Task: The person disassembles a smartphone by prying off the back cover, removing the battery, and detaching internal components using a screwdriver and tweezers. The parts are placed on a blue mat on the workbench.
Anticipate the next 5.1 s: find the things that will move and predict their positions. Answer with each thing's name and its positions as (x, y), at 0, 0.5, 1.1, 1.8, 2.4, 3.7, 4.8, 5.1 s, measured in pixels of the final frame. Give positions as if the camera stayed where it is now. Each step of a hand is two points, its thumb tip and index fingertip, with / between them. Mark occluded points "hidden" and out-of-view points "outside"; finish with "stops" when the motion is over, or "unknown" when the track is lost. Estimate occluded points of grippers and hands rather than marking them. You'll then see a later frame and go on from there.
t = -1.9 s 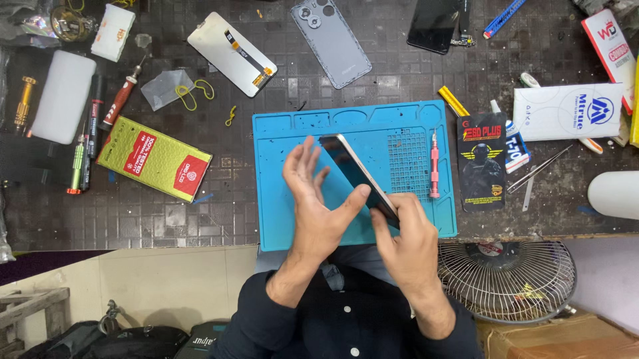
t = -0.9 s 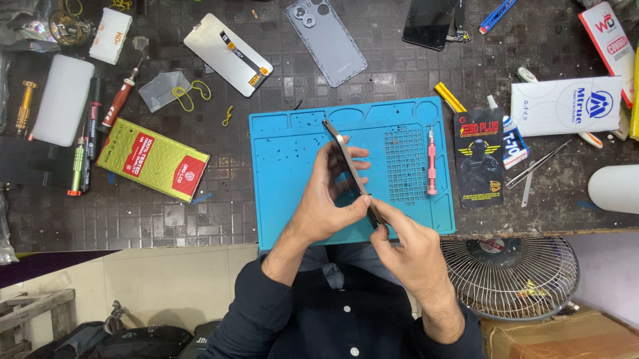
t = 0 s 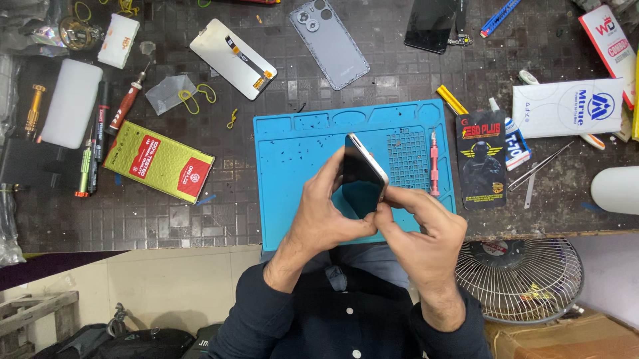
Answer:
smartphone body with white battery: (360, 181) (358, 182) (362, 185) (372, 204) (375, 209) (320, 193) (302, 178) (251, 165)
silver phone frame: (367, 170) (369, 170) (373, 180) (378, 196) (378, 204) (326, 191) (302, 178) (251, 165)
black motherboard cover: hidden hidden hidden hidden hidden hidden (277, 159) (216, 146)
left hand: (379, 217)/(363, 153) (377, 216)/(355, 147) (363, 212)/(359, 152) (354, 211)/(375, 169) (361, 199)/(384, 181) (339, 205)/(318, 152) (321, 207)/(297, 131) (253, 186)/(246, 129)
right hand: (380, 205)/(387, 188) (380, 200)/(387, 194) (393, 210)/(399, 202) (400, 224)/(400, 188) (406, 220)/(406, 214) (406, 268)/(415, 256) (486, 315)/(493, 300) (403, 208)/(414, 200)

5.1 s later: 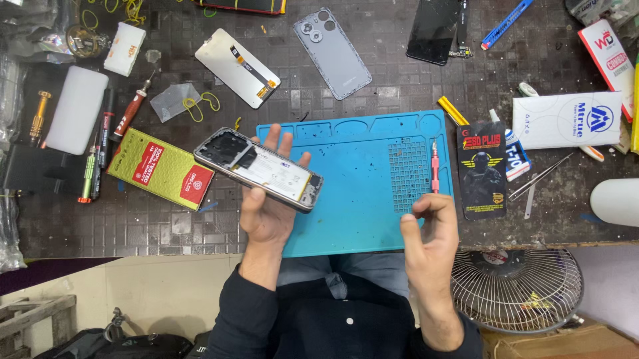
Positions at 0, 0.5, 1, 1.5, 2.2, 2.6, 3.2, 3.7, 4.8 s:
smartphone body with white battery: (259, 170) (277, 175) (310, 189) (319, 193) (329, 201) (333, 192) (345, 197) (331, 202) (318, 192)
silver phone frame: (259, 170) (277, 175) (310, 189) (319, 193) (329, 201) (333, 192) (344, 189) (331, 200) (322, 189)
black motherboard cover: (226, 151) (255, 142) (299, 157) (310, 163) (320, 175) (329, 157) hidden hidden hidden
left hand: (260, 190)/(255, 135) (272, 201)/(283, 138) (303, 215)/(324, 158) (314, 224)/(328, 163) (322, 238)/(337, 172) (316, 203)/(321, 157) (374, 235)/(345, 153) (327, 193)/(302, 151) (332, 202)/(307, 156)
right hand: (406, 216)/(418, 208) (360, 225)/(372, 213) (321, 255)/(350, 196) (330, 255)/(362, 194) (337, 272)/(359, 198) (342, 239)/(355, 224) (343, 202)/(351, 178) (377, 239)/(364, 211) (344, 212)/(345, 202)

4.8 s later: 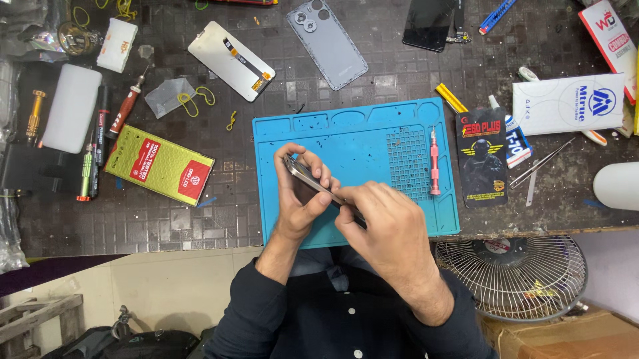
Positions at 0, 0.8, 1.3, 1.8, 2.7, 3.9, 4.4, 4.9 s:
smartphone body with white battery: (315, 186) (312, 196) (307, 192) (306, 194) (304, 196) (346, 188) (340, 195) (340, 194)
silver phone frame: (318, 183) (326, 185) (324, 174) (331, 157) (303, 105) (319, 105) stops
black motherboard cover: hidden (337, 225) (331, 218) (330, 219) (328, 218) (379, 188) (371, 187) (388, 186)
left hand: (328, 196)/(302, 150) (302, 197)/(296, 133) (280, 178)/(298, 134) (277, 175)/(297, 134) (274, 188)/(293, 144) (296, 186)/(299, 167) (300, 187)/(298, 185) (304, 187)/(299, 186)
right hand: (342, 206)/(342, 195) (339, 202)/(341, 191) (343, 193)/(339, 174) (358, 177)/(353, 160) (326, 126)/(318, 120) (378, 216)/(386, 160) (355, 203)/(368, 194) (381, 191)/(389, 188)

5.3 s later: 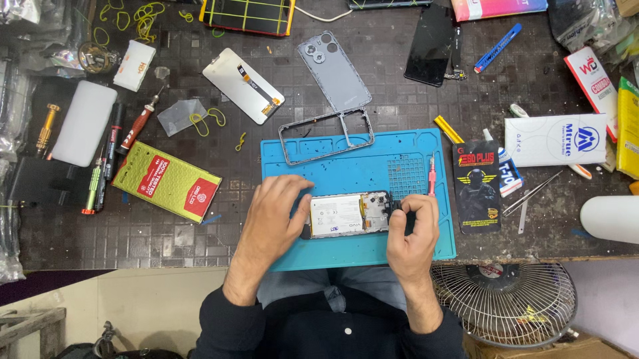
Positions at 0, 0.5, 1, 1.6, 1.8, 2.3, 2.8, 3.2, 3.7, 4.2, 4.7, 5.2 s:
black motherboard cover: (401, 212) (401, 212) (402, 212) (402, 211) (402, 211) (401, 213) (409, 207) (405, 193) (334, 123) stops
left hand: (309, 199)/(309, 186) (322, 192)/(320, 187) (303, 179)/(302, 179) (286, 171)/(292, 161) (294, 181)/(298, 174) (320, 187)/(323, 178) (329, 188)/(332, 180) (328, 195)/(328, 191) (322, 193)/(321, 187) (323, 193)/(323, 189) (328, 196)/(327, 192) (333, 201)/(330, 194)
right hand: (396, 208)/(403, 211) (396, 209)/(402, 212) (397, 208)/(402, 211) (398, 208)/(404, 211) (399, 208)/(405, 211) (397, 209)/(403, 212) (429, 214)/(428, 210) (415, 197)/(421, 198) (372, 170)/(385, 158) (376, 202)/(387, 193) (376, 200)/(386, 199) (384, 195)/(392, 194)

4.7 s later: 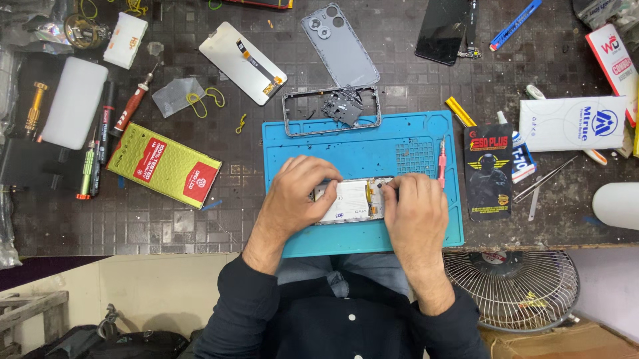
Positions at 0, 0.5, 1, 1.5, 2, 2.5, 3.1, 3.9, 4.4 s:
small silver camera module: (388, 185) (391, 185) (377, 147) (345, 137) stops
small black camera module: hidden hidden hidden hidden hidden hidden (395, 197) (405, 181) (381, 144)
right hand: (385, 189)/(396, 187) (394, 183)/(402, 182) (377, 146)/(386, 144) (385, 181)/(388, 171) (379, 190)/(382, 184) (372, 142)/(375, 132) (394, 204)/(402, 190) (405, 181)/(412, 181) (396, 189)/(398, 178)

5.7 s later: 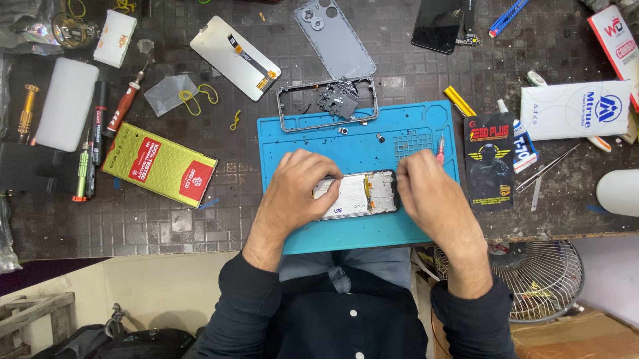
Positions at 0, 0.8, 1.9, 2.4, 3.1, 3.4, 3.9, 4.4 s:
tiny dark phone component: (399, 168) (392, 110) stops
left hand: (339, 184)/(335, 178) (337, 183)/(334, 178) (337, 185)/(335, 177) (336, 184)/(332, 177) (340, 193)/(335, 180) (349, 229)/(342, 184) (351, 226)/(344, 177) (352, 224)/(345, 176)
right hand: (400, 177)/(407, 169) (387, 155)/(393, 145) (383, 139)/(396, 137) (368, 192)/(386, 187) (366, 191)/(377, 195) (370, 189)/(379, 195) stops

